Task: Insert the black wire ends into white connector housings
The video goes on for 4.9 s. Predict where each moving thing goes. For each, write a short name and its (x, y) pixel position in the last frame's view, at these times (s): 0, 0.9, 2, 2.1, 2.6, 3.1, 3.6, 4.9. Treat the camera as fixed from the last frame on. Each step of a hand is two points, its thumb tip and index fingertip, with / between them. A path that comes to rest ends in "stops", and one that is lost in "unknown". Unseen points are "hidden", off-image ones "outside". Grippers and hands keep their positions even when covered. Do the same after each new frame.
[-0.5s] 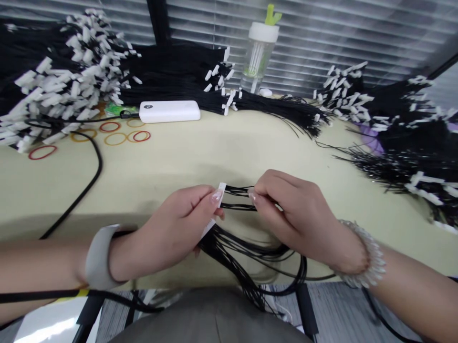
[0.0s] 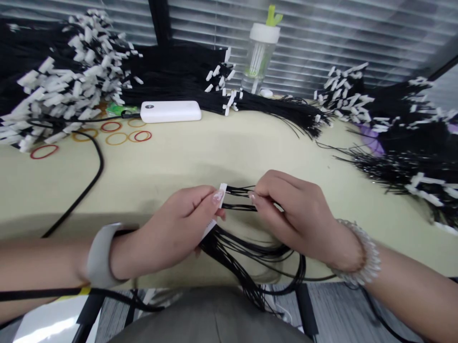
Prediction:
left hand: (223, 194)/(219, 221) (225, 199)/(219, 224) (219, 187)/(213, 213) (218, 186)/(212, 212) (221, 189)/(215, 213) (222, 192)/(216, 215) (221, 192)/(218, 214) (221, 192)/(215, 220)
right hand: (259, 203)/(258, 207) (252, 205)/(247, 205) (265, 249)/(292, 256) unknown

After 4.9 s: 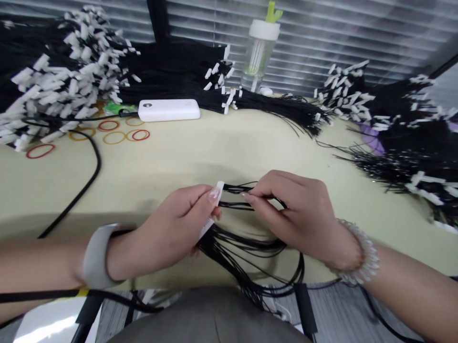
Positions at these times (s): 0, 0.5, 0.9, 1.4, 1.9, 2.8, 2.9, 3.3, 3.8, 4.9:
right hand: (255, 198)/(254, 203) (256, 206)/(253, 209) (256, 203)/(253, 208) (264, 209)/(288, 199) (234, 247)/(262, 261) (232, 245)/(250, 259) (248, 248)/(256, 258) (294, 214)/(306, 222) (421, 96)/(388, 76) (269, 191)/(272, 196)

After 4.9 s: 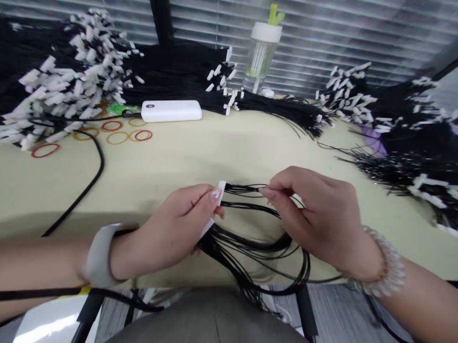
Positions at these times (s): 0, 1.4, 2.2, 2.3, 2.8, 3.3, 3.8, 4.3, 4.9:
black wire harness with white connectors: (220, 240) (220, 246) (223, 251) (223, 251) (222, 246) (219, 235) (218, 234) (218, 236) (219, 239)
left hand: (220, 190)/(217, 216) (224, 194)/(214, 224) (229, 201)/(219, 227) (229, 200)/(219, 226) (225, 194)/(217, 221) (218, 184)/(212, 209) (218, 183)/(214, 209) (219, 186)/(214, 213) (220, 189)/(215, 214)
right hand: (271, 192)/(273, 197) (261, 212)/(265, 216) (256, 210)/(256, 212) (255, 210)/(254, 211) (255, 211)/(251, 204) (254, 271)/(284, 259) (270, 249)/(284, 261) (342, 127)/(351, 103) (260, 202)/(261, 204)

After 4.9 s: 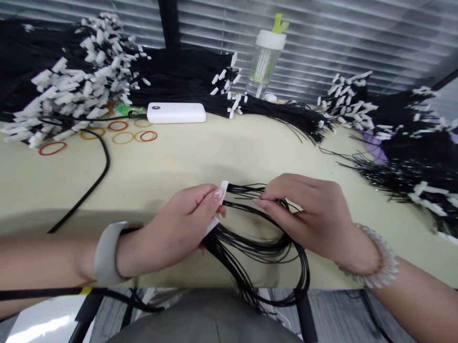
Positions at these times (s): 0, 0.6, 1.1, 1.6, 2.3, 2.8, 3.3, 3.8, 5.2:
black wire harness with white connectors: (223, 240) (224, 241) (224, 241) (223, 241) (227, 249) (227, 250) (225, 248) (223, 236) (225, 238)
left hand: (224, 190)/(219, 215) (226, 189)/(219, 218) (226, 189)/(219, 218) (227, 190)/(218, 218) (232, 201)/(225, 227) (232, 201)/(225, 226) (230, 200)/(221, 225) (224, 187)/(219, 211) (226, 193)/(222, 217)
right hand: (264, 205)/(265, 207) (262, 206)/(264, 207) (266, 209)/(261, 209) (267, 207)/(260, 210) (259, 212)/(256, 213) (255, 215)/(254, 215) (252, 217)/(262, 210) (264, 261)/(301, 271) (328, 151)/(317, 138)

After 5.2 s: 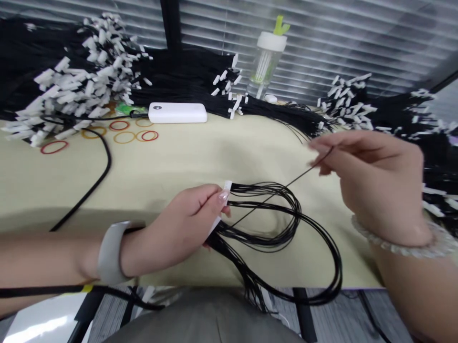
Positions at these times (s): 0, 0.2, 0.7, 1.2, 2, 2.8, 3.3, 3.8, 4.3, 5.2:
black wire harness with white connectors: (225, 237) (226, 239) (225, 239) (226, 240) (227, 248) (228, 240) (225, 234) (226, 235) (222, 237) (221, 241)
left hand: (227, 192)/(223, 216) (227, 194)/(224, 217) (228, 193)/(224, 217) (228, 193)/(224, 217) (233, 205)/(226, 228) (228, 196)/(224, 218) (224, 189)/(223, 211) (226, 188)/(221, 211) (226, 193)/(220, 215) (230, 197)/(220, 219)
right hand: (328, 151)/(317, 139) (368, 126)/(360, 106) (273, 200)/(275, 205) (267, 196)/(269, 204) (254, 211)/(253, 213) (264, 213)/(280, 201) (296, 222)/(321, 233) (245, 244)/(257, 262) (238, 243)/(254, 266) (237, 245)/(256, 263)

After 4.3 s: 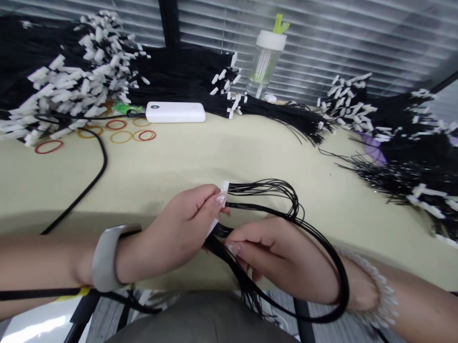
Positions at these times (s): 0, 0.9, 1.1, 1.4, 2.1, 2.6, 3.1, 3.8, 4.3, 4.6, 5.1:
black wire harness with white connectors: (220, 240) (219, 244) (219, 244) (224, 244) (226, 245) (225, 246) (226, 248) (227, 253) (223, 245) (222, 240) (222, 240)
left hand: (224, 194)/(218, 217) (228, 199)/(217, 221) (229, 199)/(217, 222) (227, 199)/(222, 222) (227, 199)/(222, 223) (226, 197)/(220, 223) (230, 198)/(221, 224) (231, 202)/(223, 228) (225, 196)/(219, 221) (223, 190)/(217, 216) (224, 190)/(215, 216)
right hand: (235, 247)/(252, 270) (235, 249)/(255, 267) (241, 252)/(251, 266) (272, 245)/(279, 256) (397, 120)/(400, 95) (264, 208)/(263, 211) (257, 211)/(255, 211) (255, 216)/(256, 220) (259, 222)/(280, 209) (277, 245)/(312, 250) (249, 264)/(266, 277)

